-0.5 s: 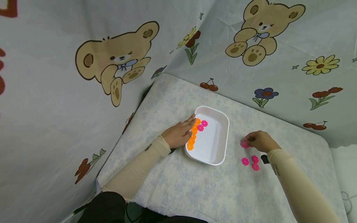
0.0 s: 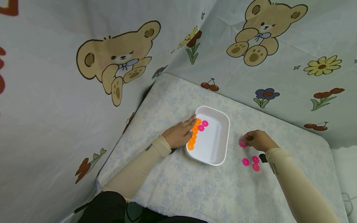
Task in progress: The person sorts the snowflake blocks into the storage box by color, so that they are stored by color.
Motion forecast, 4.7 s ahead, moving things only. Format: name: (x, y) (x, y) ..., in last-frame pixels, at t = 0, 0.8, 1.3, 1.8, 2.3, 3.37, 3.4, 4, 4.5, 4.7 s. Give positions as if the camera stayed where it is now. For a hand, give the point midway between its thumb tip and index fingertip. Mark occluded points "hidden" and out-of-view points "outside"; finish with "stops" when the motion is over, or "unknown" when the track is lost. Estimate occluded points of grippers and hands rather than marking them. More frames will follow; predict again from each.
pink snowflake block: (243, 143) (239, 142) (240, 139) (239, 136) (235, 135) (221, 132) (220, 132) (201, 133) stops
right hand: (245, 143) (241, 141) (242, 139) (241, 137) (236, 136) (222, 132) (221, 132) (205, 132) stops

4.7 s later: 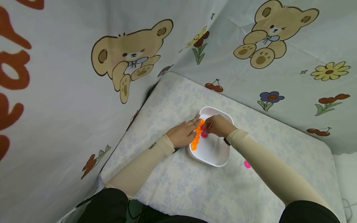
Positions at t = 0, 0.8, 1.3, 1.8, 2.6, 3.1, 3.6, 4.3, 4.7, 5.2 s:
pink snowflake block: (258, 162) (258, 162) (258, 162) (258, 162) (258, 162) (256, 161) (253, 154) (247, 148) (244, 145) (242, 142)
right hand: (207, 132) (239, 140) (259, 157) (264, 163) (264, 165) (261, 163) (255, 155) (249, 148) (245, 146) (244, 142)

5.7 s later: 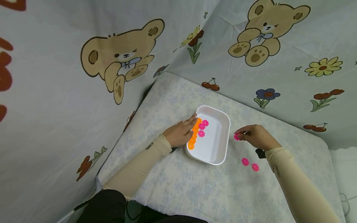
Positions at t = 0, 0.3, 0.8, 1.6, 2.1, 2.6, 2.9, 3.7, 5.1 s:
pink snowflake block: (237, 136) (235, 134) (226, 132) (205, 135) (200, 137) stops
right hand: (239, 137) (238, 133) (228, 132) (207, 135) (203, 137) (202, 134) (215, 134) (244, 156) (246, 157)

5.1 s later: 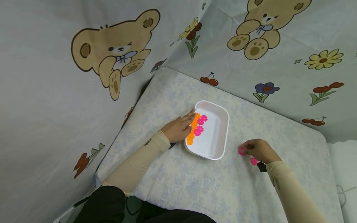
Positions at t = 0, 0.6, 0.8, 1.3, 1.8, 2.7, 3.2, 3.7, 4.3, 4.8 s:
pink snowflake block: (242, 151) (236, 145) (236, 141) (231, 138) (218, 135) (196, 136) stops
right hand: (245, 152) (238, 144) (238, 142) (234, 137) (220, 136) (199, 136) (198, 135) (201, 134) (228, 140) (253, 157)

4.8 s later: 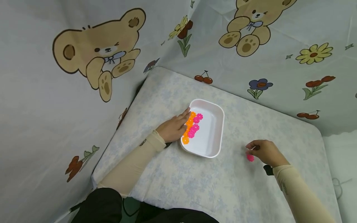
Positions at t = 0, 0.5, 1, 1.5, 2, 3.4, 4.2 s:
pink snowflake block: (250, 157) (250, 157) (250, 158) (249, 156) (244, 152) (208, 131) (191, 140)
right hand: (249, 153) (254, 158) (253, 159) (252, 157) (248, 153) (210, 132) (194, 140)

